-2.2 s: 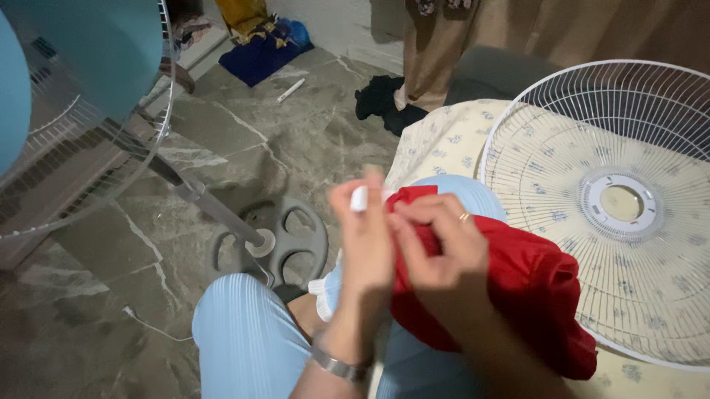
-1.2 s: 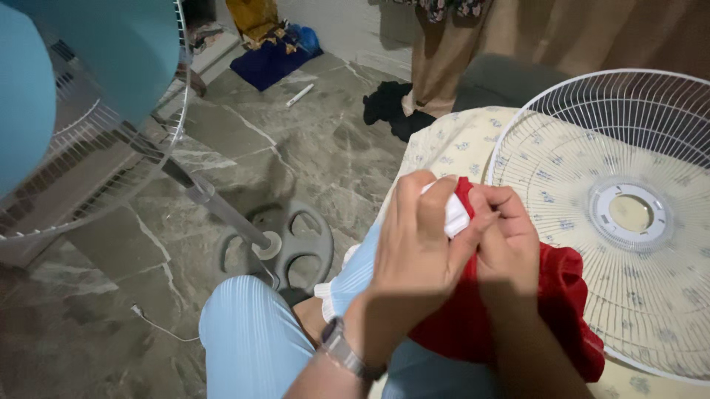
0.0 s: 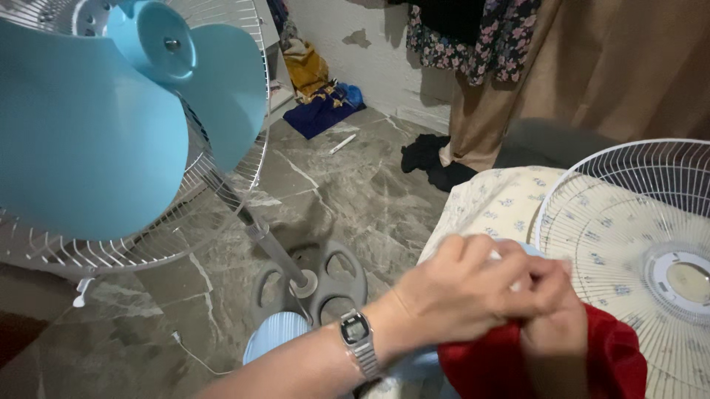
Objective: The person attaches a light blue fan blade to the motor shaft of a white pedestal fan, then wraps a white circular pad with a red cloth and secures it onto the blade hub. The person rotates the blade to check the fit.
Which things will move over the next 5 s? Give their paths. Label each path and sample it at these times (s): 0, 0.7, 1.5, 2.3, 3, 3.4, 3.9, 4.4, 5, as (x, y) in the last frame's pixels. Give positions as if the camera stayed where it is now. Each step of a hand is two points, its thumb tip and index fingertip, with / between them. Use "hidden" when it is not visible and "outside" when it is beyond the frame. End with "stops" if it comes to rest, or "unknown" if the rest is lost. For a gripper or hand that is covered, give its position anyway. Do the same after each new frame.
white round plastic cap: hidden (497, 247) (469, 266) (462, 257) (477, 274) (462, 272) (436, 261) (460, 258) (472, 268)
red cloth: (532, 352) (553, 354) (578, 345) (573, 358) (551, 349) (564, 346) (566, 348) (566, 351) (560, 351)
left hand: (517, 283)/(560, 269) (516, 258)/(492, 229) (477, 271)/(464, 239) (466, 260)/(456, 229) (499, 284)/(478, 252) (480, 268)/(460, 252) (461, 262)/(437, 246) (455, 268)/(447, 239) (476, 277)/(458, 241)
right hand: (521, 284)/(511, 266) (524, 278)/(519, 268) (491, 276)/(498, 266) (482, 286)/(502, 275) (511, 271)/(523, 267) (497, 272)/(512, 270) (477, 283)/(485, 274) (497, 276)/(500, 267) (499, 273)/(502, 263)

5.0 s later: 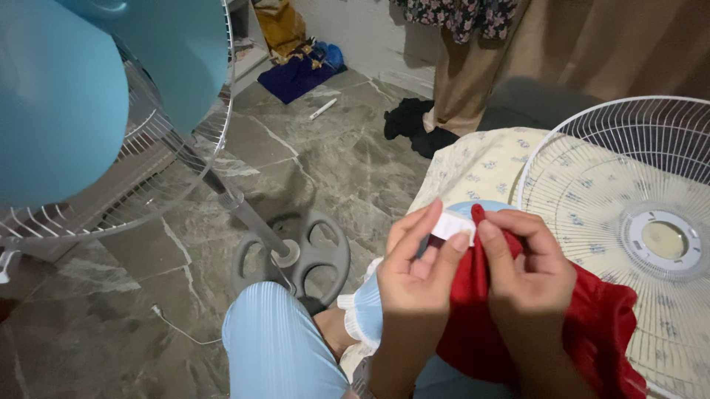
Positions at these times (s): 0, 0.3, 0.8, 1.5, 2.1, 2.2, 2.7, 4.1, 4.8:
white round plastic cap: (453, 229) (451, 227) (435, 218) (437, 216) (444, 204) (453, 201) (461, 219) (473, 213) (476, 222)
left hand: (457, 239)/(438, 202) (457, 238)/(438, 202) (451, 234)/(434, 202) (460, 239)/(429, 202) (455, 218)/(436, 185) (462, 218)/(445, 185) (461, 221)/(450, 189) (489, 226)/(460, 189) (492, 234)/(467, 194)
right hand: (480, 234)/(484, 224) (479, 238)/(480, 229) (474, 240)/(481, 233) (475, 238)/(481, 230) (486, 237)/(497, 226) (484, 241)/(497, 226) (497, 234)/(508, 229) (509, 237)/(522, 230) (515, 234)/(524, 227)

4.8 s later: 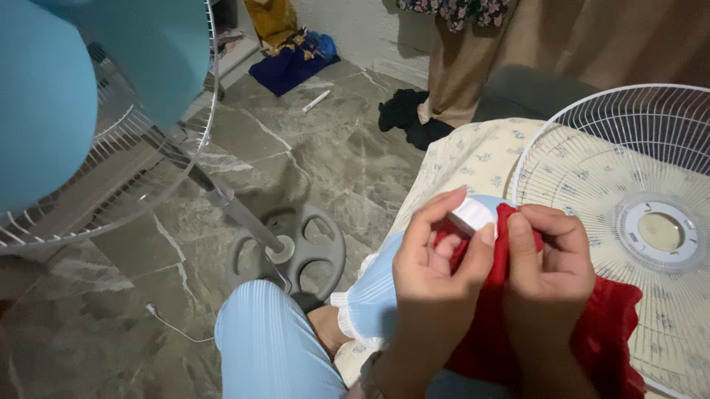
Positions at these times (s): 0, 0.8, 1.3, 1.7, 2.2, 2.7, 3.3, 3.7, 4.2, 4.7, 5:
left hand: (488, 229)/(462, 187) (487, 232)/(467, 199) (491, 229)/(455, 185) (495, 235)/(459, 193) (489, 238)/(449, 194) (496, 233)/(467, 190) (478, 225)/(460, 195) (483, 226)/(465, 192) (491, 235)/(462, 193) (483, 231)/(470, 202) (467, 218)/(455, 186)
right hand: (512, 227)/(521, 220) (505, 232)/(518, 228) (510, 233)/(522, 228) (519, 233)/(532, 229) (514, 235)/(521, 225) (515, 228)/(525, 228) (509, 232)/(522, 231) (509, 233)/(521, 229) (516, 231)/(526, 228) (513, 237)/(527, 230) (508, 239)/(524, 235)

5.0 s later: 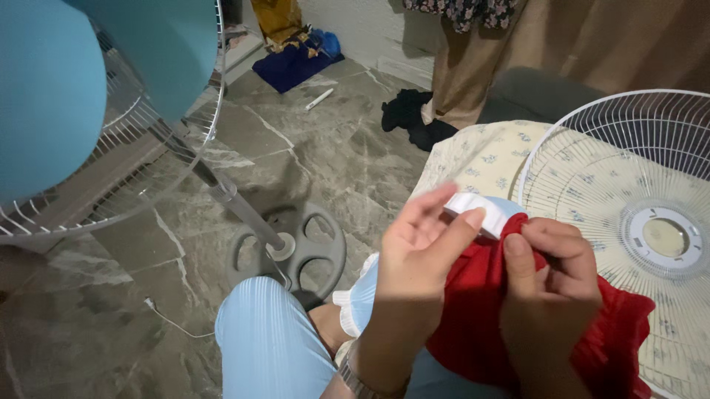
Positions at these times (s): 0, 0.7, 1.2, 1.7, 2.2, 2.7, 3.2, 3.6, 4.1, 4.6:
white round plastic cap: (477, 214) (466, 211) (482, 226) (463, 219) (467, 240) (433, 239) (390, 247) (405, 249) (383, 241) (414, 249)
red cloth: (535, 313) (536, 311) (546, 313) (543, 313) (522, 311) (511, 307) (506, 304) (507, 305) (517, 301) (533, 296)
left hand: (474, 219)/(462, 187) (477, 228)/(458, 191) (496, 236)/(467, 190) (484, 232)/(452, 196) (481, 262)/(458, 185) (441, 265)/(422, 205) (389, 269)/(375, 228) (445, 251)/(444, 246) (424, 228)/(426, 224) (449, 223)/(443, 217)
right hand: (514, 241)/(529, 238) (514, 231)/(526, 229) (520, 230)/(525, 231) (498, 242)/(509, 233) (514, 224)/(517, 213) (487, 234)/(503, 214) (479, 227)/(490, 217) (477, 217)/(456, 206) (470, 236)/(448, 223) (476, 243)/(465, 204)

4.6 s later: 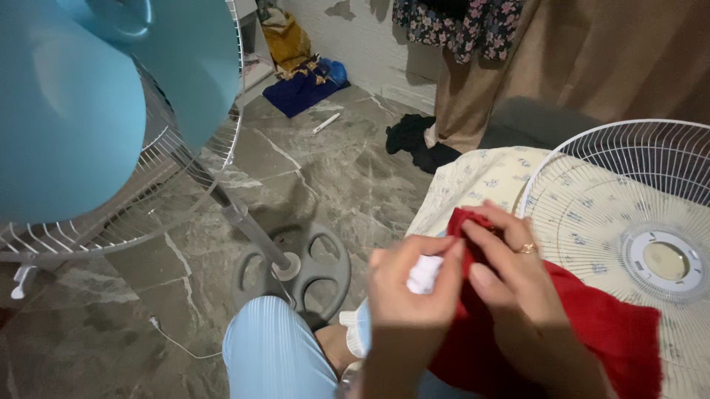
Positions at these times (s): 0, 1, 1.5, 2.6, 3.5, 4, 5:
white round plastic cap: (424, 274) (384, 251) (392, 261) (404, 265) (431, 252) (446, 245) (487, 236)
red cloth: (538, 321) (530, 320) (538, 330) (538, 331) (538, 331) (542, 335) (540, 356)
left hand: (456, 250)/(450, 244) (419, 229)/(416, 242) (373, 216)/(402, 236) (352, 227)/(413, 245) (424, 233)/(440, 243) (436, 205)/(451, 219) (520, 229)/(521, 221)
right hand: (482, 269)/(471, 231) (472, 270)/(463, 255) (437, 287)/(437, 262) (420, 294)/(424, 280) (428, 286)/(432, 270) (459, 283)/(455, 261) (508, 277)/(507, 254)

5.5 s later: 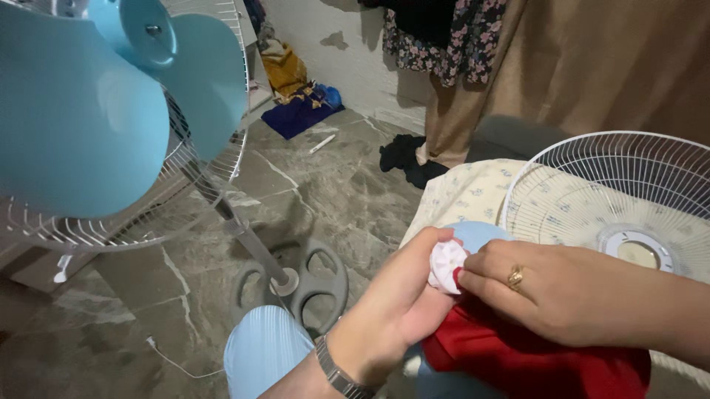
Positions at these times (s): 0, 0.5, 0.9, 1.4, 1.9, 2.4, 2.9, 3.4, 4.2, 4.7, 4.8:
white round plastic cap: (447, 267) (462, 244) (490, 246) (466, 274) (455, 280) (457, 249) (459, 281) (457, 227) (424, 241) (426, 267) (416, 263)
red cloth: (527, 349) (514, 343) (518, 340) (523, 334) (501, 332) (502, 329) (504, 329) (494, 320) (489, 317) stops
left hand: (451, 232)/(479, 234) (488, 233)/(467, 217) (524, 263)/(496, 221) (463, 258)/(472, 252) (449, 250)/(465, 252) (462, 254)/(464, 226) (467, 245)/(481, 247) (468, 248)/(464, 211) (418, 225)/(426, 203) (462, 253)/(463, 249) (454, 245)/(449, 247)
right hand: (487, 293)/(471, 282) (478, 262)/(461, 248) (501, 255)/(487, 231) (498, 280)/(480, 253) (481, 276)/(473, 251) (488, 272)/(483, 252) (502, 282)/(494, 252) (491, 237)/(472, 235) (480, 244)/(464, 231) (472, 266)/(478, 238) (485, 266)/(478, 240)

